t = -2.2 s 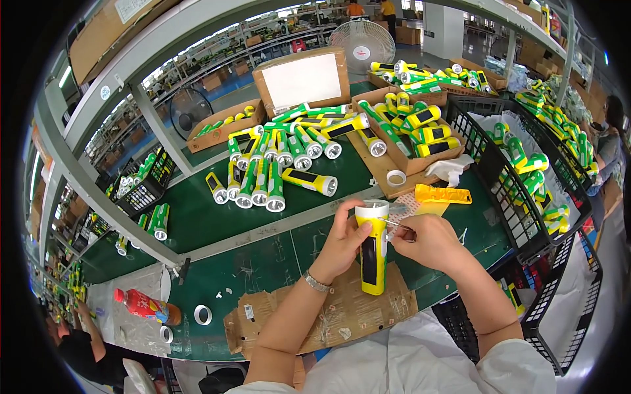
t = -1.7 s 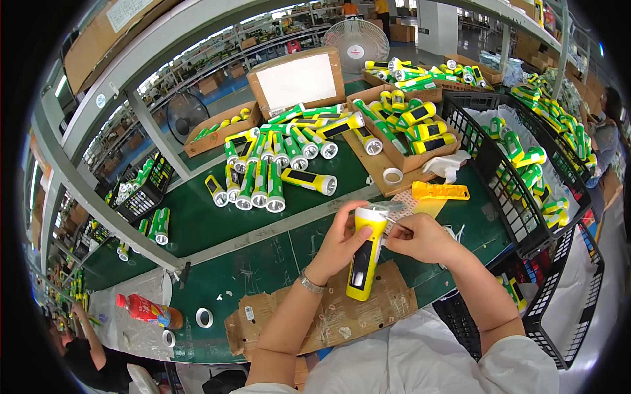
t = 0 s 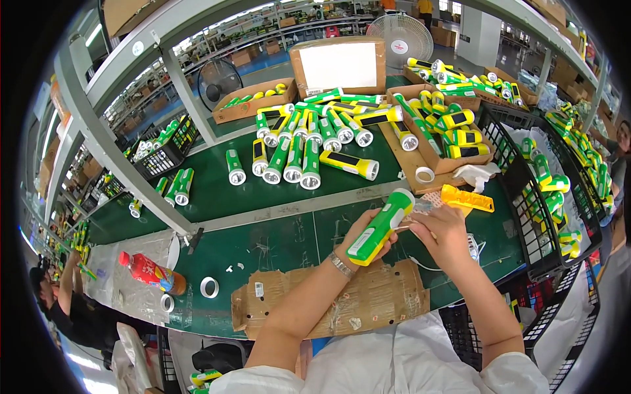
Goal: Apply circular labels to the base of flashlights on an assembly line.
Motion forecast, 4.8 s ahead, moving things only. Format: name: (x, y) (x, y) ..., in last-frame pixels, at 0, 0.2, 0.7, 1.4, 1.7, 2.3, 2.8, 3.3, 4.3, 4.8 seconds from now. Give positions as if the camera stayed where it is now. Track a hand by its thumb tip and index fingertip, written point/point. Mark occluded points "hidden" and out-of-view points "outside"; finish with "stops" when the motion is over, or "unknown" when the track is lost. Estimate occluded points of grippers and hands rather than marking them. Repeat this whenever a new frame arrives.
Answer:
green and yellow flashlight: (381, 228) (384, 235) (376, 223) (370, 221) (371, 222) (373, 215) (392, 213) (487, 187) (568, 213) (568, 213)
green and yellow flashlight: (349, 164) (349, 164) (349, 164) (349, 164) (349, 164) (349, 164) (349, 164) (349, 164) (390, 193) (396, 233)
thin cotton swab: (407, 228) (400, 240) (385, 266) (370, 281) (369, 285) hidden hidden (512, 205) (508, 215) (424, 242)
left hand: (377, 207)/(397, 214) (386, 210)/(402, 223) (382, 205)/(383, 204) (371, 202)/(379, 206) (370, 201)/(379, 206) (365, 198)/(378, 201) (365, 192)/(361, 178) (371, 184)/(367, 169) (395, 192)/(373, 159) (385, 195)/(386, 186)
right hand: (418, 227)/(416, 218) (401, 230)/(401, 223) (387, 269)/(391, 263) (381, 278)/(386, 272) (379, 278)/(383, 273) (371, 259)/(387, 241) (399, 247)/(416, 229) (506, 212)/(489, 215) (519, 181)/(511, 175) (415, 248)/(419, 246)

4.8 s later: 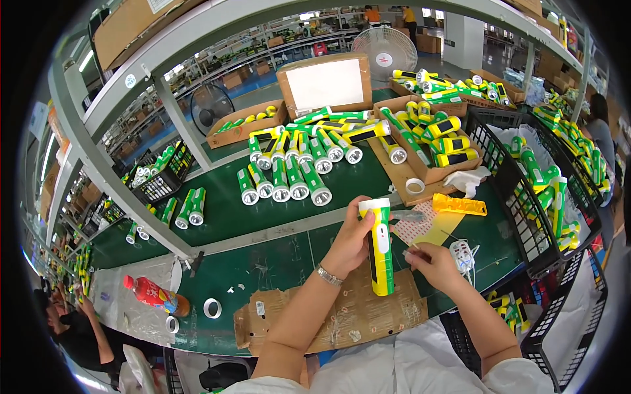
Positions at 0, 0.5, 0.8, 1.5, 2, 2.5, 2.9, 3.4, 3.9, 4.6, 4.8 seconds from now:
green and yellow flashlight: (380, 246) (393, 248) (394, 250) (376, 224) (380, 249) (369, 233) (368, 231) (367, 231) (391, 229) (548, 179) (560, 179)
green and yellow flashlight: (314, 182) (314, 182) (314, 182) (314, 182) (314, 182) (314, 182) (314, 182) (314, 182) (314, 182) (326, 179) (340, 179)
thin cotton swab: (416, 252) (419, 235) (422, 231) (428, 250) (404, 267) (377, 284) (372, 293) hidden hidden hidden hidden
left hand: (371, 210)/(373, 201) (403, 240)/(395, 214) (401, 237)/(394, 206) (374, 213)/(378, 207) (381, 223)/(394, 235) (372, 214)/(376, 216) (367, 214)/(374, 216) (366, 214)/(376, 218) (378, 214)/(395, 212) (337, 195)/(332, 172) (351, 190)/(334, 166)
right hand: (407, 259)/(411, 257) (416, 249)/(422, 247) (416, 246)/(420, 244) (425, 249)/(425, 243) (394, 247)/(397, 241) (383, 284)/(383, 278) (380, 286)/(383, 282) (375, 272)/(387, 262) (414, 246)/(394, 255) (551, 176)/(540, 179) (557, 173)/(548, 171)

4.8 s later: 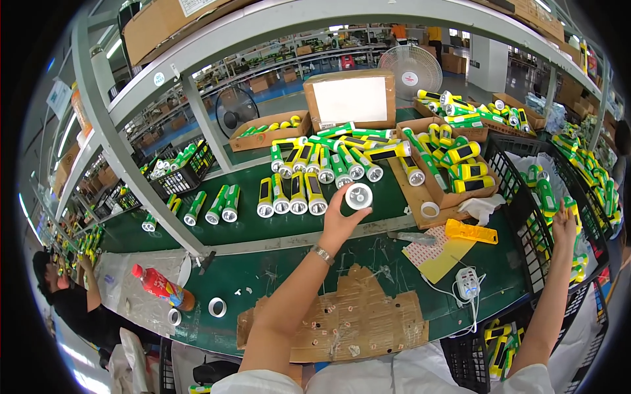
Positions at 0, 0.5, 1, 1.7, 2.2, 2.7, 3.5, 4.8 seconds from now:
green and yellow flashlight: (355, 199) (388, 263) (397, 276) (407, 257) (390, 258) (393, 262) (380, 250) (499, 211)
thin cotton swab: hidden (423, 274) (416, 268) (429, 258) (422, 261) (410, 281) (390, 313) hidden
left hand: (364, 210)/(350, 185) (365, 215)/(386, 219) (378, 227)/(399, 233) (416, 260)/(396, 223) (389, 240)/(407, 246) (395, 239)/(407, 251) (383, 231)/(388, 232) (360, 216)/(364, 193)
right hand: (567, 202)/(559, 200) (422, 276)/(428, 269) (413, 275)/(418, 270) (423, 261)/(428, 264) (429, 267)/(430, 255) (406, 273)/(410, 268) (394, 308)/(398, 303) (494, 244)/(485, 235)

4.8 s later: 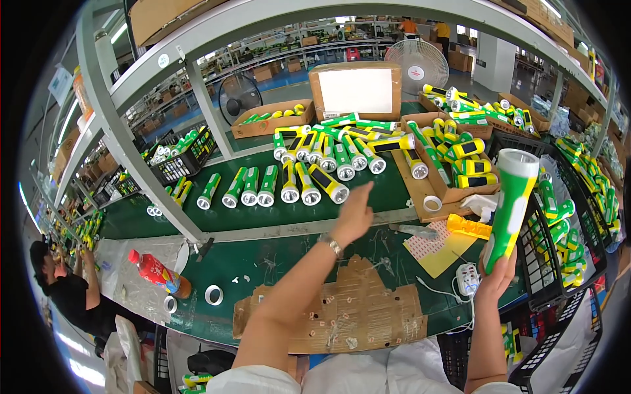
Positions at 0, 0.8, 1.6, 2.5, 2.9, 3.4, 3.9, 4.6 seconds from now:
green and yellow flashlight: (508, 210) (561, 198) (559, 214) hidden hidden hidden hidden hidden
green and yellow flashlight: (328, 183) (327, 184) (400, 256) (406, 267) (412, 269) (414, 265) (423, 269) (399, 247)
thin cotton swab: hidden hidden (433, 256) (418, 255) (424, 255) (453, 245) (453, 241) (454, 236)
left hand: (366, 206)/(371, 184) (339, 204)/(345, 184) (375, 208)/(394, 211) (399, 227)/(403, 228) (411, 239)/(412, 234) (418, 251)/(419, 247) (430, 278)/(425, 250) (391, 221)/(411, 235)
right hand: (499, 243)/(490, 234) (568, 210)/(562, 203) (430, 260)/(432, 255) (421, 264)/(428, 265) (424, 270)/(429, 269) (439, 254)/(441, 258) (445, 236)/(440, 232) (441, 242)/(431, 248)

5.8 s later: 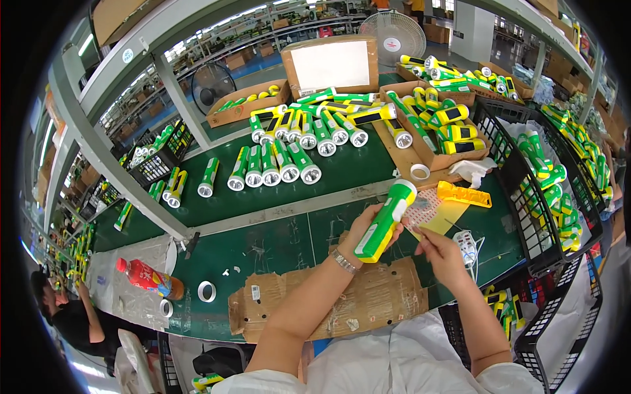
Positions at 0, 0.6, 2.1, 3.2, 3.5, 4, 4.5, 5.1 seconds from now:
green and yellow flashlight: (385, 222) (393, 218) (374, 221) (410, 272) (397, 317) (357, 226) stops
thin cotton swab: (417, 235) hidden (383, 283) (451, 245) (457, 321) (436, 281) (421, 254) (383, 267)
left hand: (381, 203)/(399, 214) (404, 216)/(391, 196) (376, 200)/(380, 206) (424, 288)/(424, 249) (408, 331)/(426, 307) (366, 234)/(367, 211) (373, 229)/(365, 208) (363, 204)/(369, 212)
right hand: (422, 245)/(414, 234) (416, 241)/(415, 232) (386, 272)/(392, 268) (434, 247)/(437, 235) (434, 308)/(426, 277) (420, 195)/(401, 196) (416, 235)/(407, 233) (369, 275)/(366, 256)

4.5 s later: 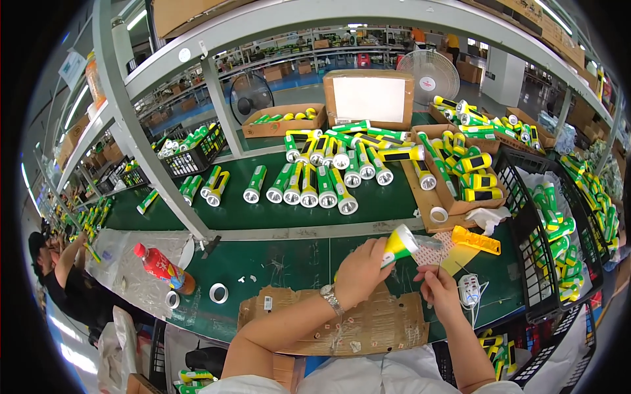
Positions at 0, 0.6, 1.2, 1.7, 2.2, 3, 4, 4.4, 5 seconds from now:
green and yellow flashlight: (380, 258) (380, 259) (402, 261) (521, 224) (563, 224) (571, 256) stops
green and yellow flashlight: (342, 191) (342, 191) (342, 191) (342, 193) (369, 210) (398, 269) (435, 278) (435, 269) (411, 252)
thin cotton swab: (429, 291) (393, 299) hidden hidden hidden hidden (435, 271) (443, 260) (431, 281)
left hand: (390, 263)/(386, 243) (385, 239)/(388, 247) (398, 241)/(409, 246) (340, 207)/(354, 196) (382, 222)/(363, 199) (397, 238)/(394, 226) (431, 267)/(429, 244) (433, 278)/(424, 230) (408, 238)/(413, 235)
right hand: (428, 273)/(419, 271) (379, 304)/(379, 286) (405, 285)/(394, 283) (531, 245)/(517, 245) (569, 220)/(559, 221) (425, 277)/(435, 274) (436, 282)/(440, 278) (437, 273)/(441, 273) (437, 283)/(436, 277)

